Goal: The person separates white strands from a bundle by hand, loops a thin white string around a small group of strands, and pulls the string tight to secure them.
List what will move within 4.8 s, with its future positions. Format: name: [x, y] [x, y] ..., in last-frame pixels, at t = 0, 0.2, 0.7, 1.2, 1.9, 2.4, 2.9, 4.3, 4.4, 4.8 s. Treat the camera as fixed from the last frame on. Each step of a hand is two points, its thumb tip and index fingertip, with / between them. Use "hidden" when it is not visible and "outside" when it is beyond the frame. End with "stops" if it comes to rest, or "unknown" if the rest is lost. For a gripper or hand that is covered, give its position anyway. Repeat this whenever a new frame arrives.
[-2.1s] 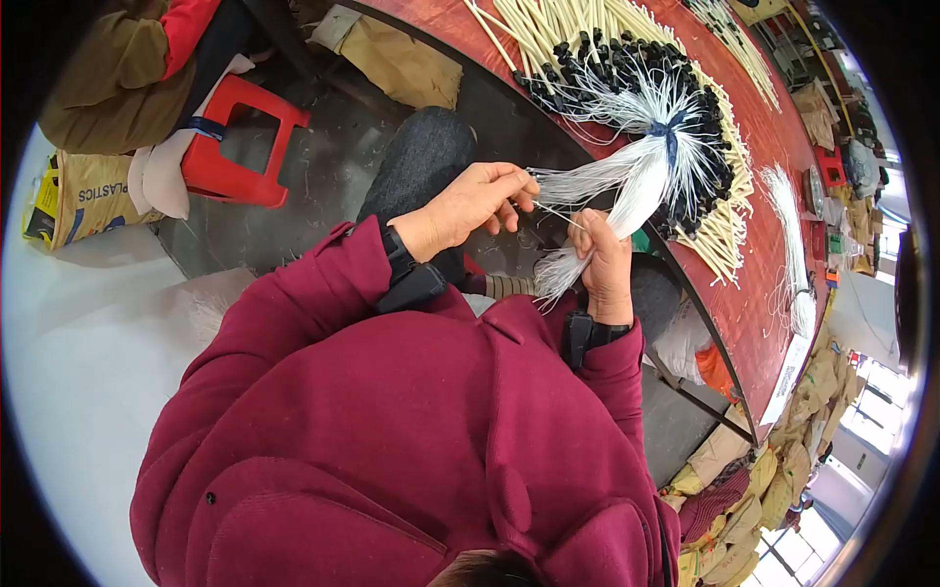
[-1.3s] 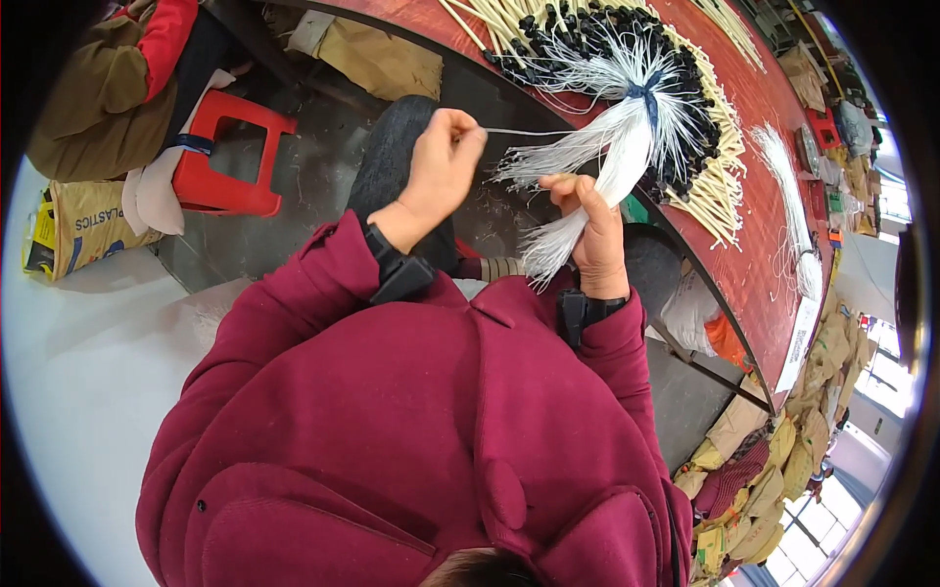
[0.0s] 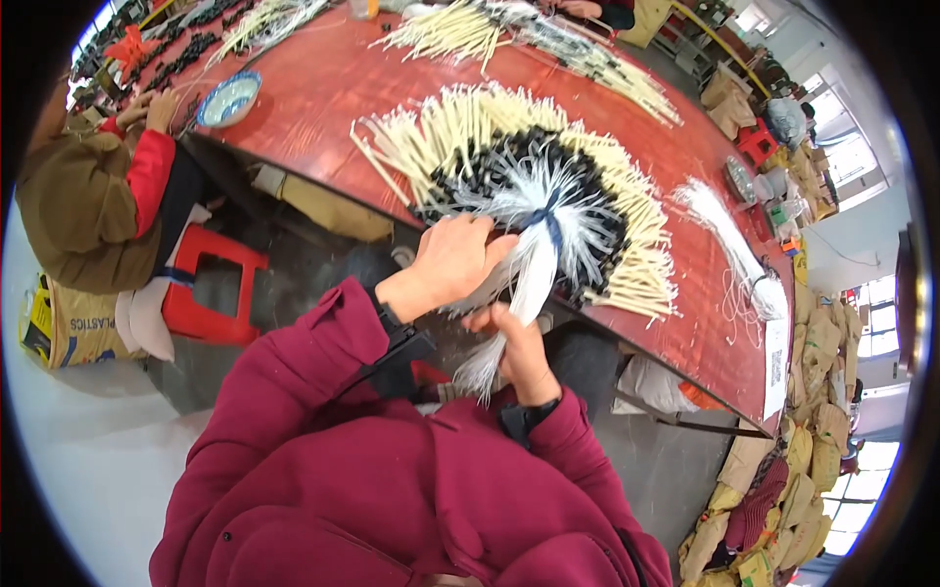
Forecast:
bundle of white strands with blue tie: [535, 273] [536, 260] [542, 246] [537, 264] [536, 264] [534, 264] [534, 262] [543, 253] stops
left hand: [508, 237]/[485, 231] [514, 210]/[492, 210] [496, 216]/[485, 221] [483, 332]/[476, 340] [458, 341]/[451, 348] [479, 305]/[484, 314] [461, 327]/[456, 325] [460, 294]/[458, 299] [455, 291]/[456, 299] [456, 300]/[456, 314]
right hand: [499, 306]/[481, 320] [505, 310]/[491, 327] [522, 283]/[501, 287] [515, 287]/[485, 287] [490, 301]/[487, 319] [491, 295]/[487, 312] [488, 306]/[487, 325] [498, 304]/[501, 323] stops

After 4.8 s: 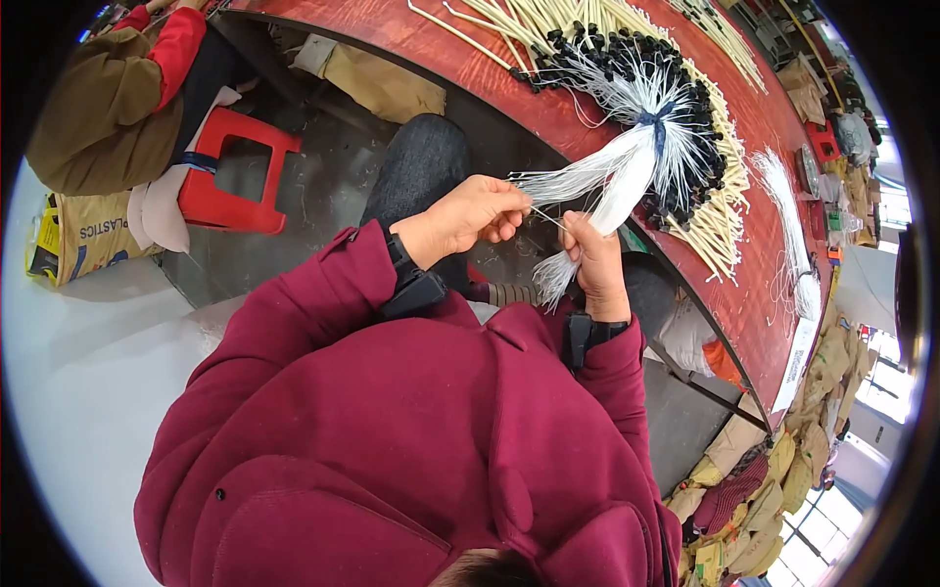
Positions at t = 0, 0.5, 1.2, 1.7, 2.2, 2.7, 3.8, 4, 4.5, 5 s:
left hand: [529, 196]/[526, 211] [523, 197]/[520, 209] [532, 207]/[528, 218] [527, 208]/[527, 220] [518, 207]/[518, 221] [524, 206]/[518, 217] [542, 233]/[535, 227] [512, 193]/[506, 187] [549, 240]/[547, 238] [541, 242]/[538, 246]
right hand: [570, 214]/[572, 238] [574, 215]/[573, 234] [578, 216]/[581, 242] [583, 218]/[587, 247] [574, 228]/[577, 247] [577, 220]/[577, 236] [590, 208]/[558, 208] [594, 205]/[559, 200] [592, 205]/[554, 200] [584, 202]/[558, 204]

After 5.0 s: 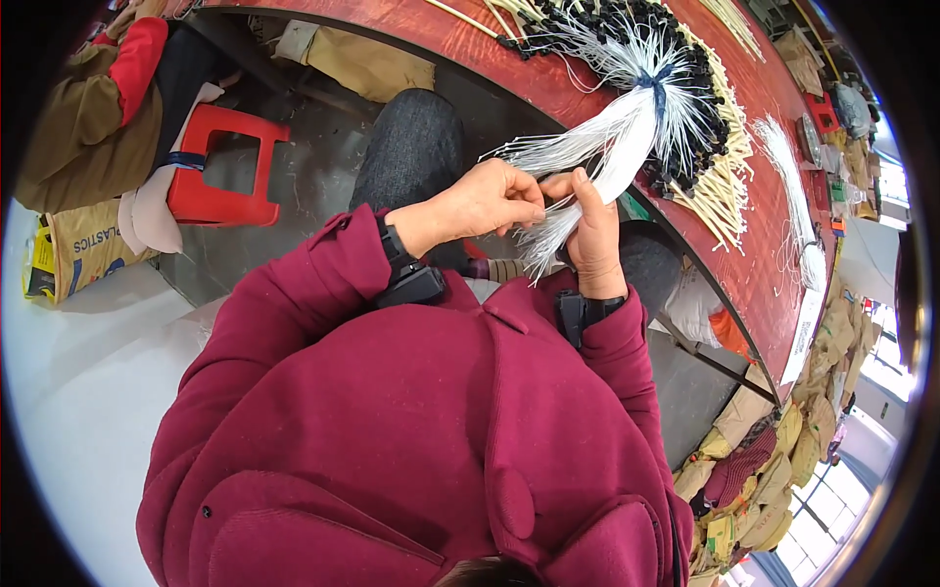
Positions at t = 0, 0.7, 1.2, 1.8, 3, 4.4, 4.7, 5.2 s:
left hand: [540, 216]/[536, 220] [528, 229]/[522, 236] [583, 191]/[572, 192] [572, 178]/[575, 185] [550, 200]/[541, 200] [533, 184]/[534, 201] [536, 192]/[532, 205] [528, 204]/[525, 215]
right hand: [583, 173]/[555, 176] [578, 177]/[570, 181] [576, 176]/[564, 186] [569, 178]/[559, 194] [567, 182]/[561, 201] [573, 186]/[574, 202] stops

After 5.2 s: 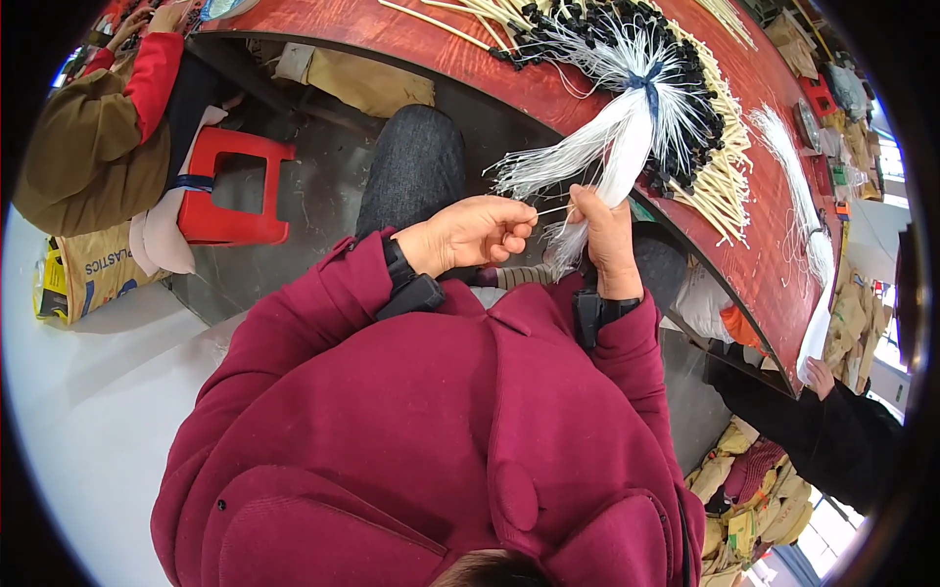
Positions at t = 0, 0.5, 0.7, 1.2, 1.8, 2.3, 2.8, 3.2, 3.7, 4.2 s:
left hand: [532, 212]/[529, 223] [534, 182]/[527, 185] [542, 203]/[536, 211] [519, 199]/[516, 202] [526, 205]/[532, 211] [527, 186]/[532, 179] [543, 193]/[539, 195] [544, 190]/[538, 192] [524, 172]/[523, 178] [521, 176]/[519, 190]
right hand: [576, 189]/[576, 202] [565, 186]/[563, 199] [561, 191]/[559, 203] [557, 187]/[550, 195] [559, 188]/[555, 194] [564, 192]/[562, 195] [564, 195]/[560, 199] [568, 194]/[564, 200] stops

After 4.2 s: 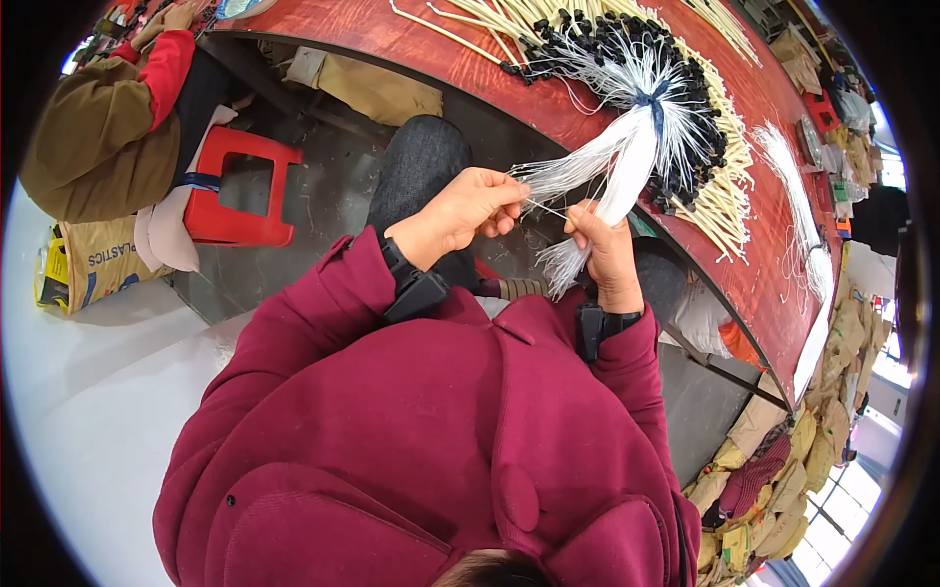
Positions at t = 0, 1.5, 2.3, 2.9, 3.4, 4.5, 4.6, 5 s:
left hand: [527, 189]/[525, 201] [537, 224]/[535, 231] [526, 213]/[528, 216] [515, 224]/[511, 230] [537, 193]/[544, 199] [539, 208]/[535, 207] [537, 212]/[533, 213] [536, 213]/[528, 215]
right hand: [574, 211]/[573, 216] [585, 198]/[565, 198] [561, 206]/[555, 210] [558, 211]/[553, 211] [562, 208]/[558, 210] [562, 214]/[558, 218] stops

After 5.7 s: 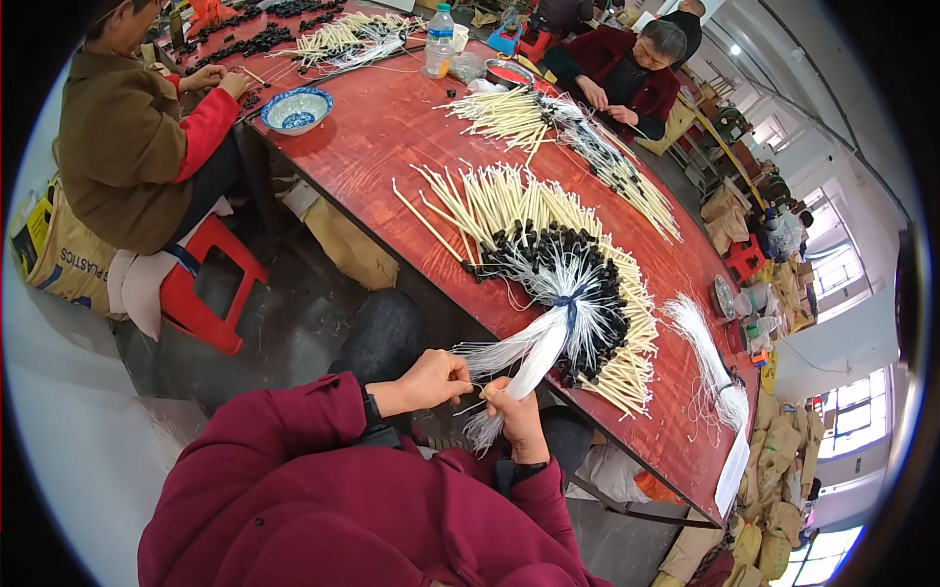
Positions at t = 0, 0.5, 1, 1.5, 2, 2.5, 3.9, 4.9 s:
left hand: [468, 388]/[462, 386] [473, 390]/[464, 388] [464, 375]/[458, 374] [457, 363]/[455, 369] [463, 374]/[457, 382] [457, 364]/[455, 372] [420, 312]/[420, 316] [491, 371]/[495, 370]

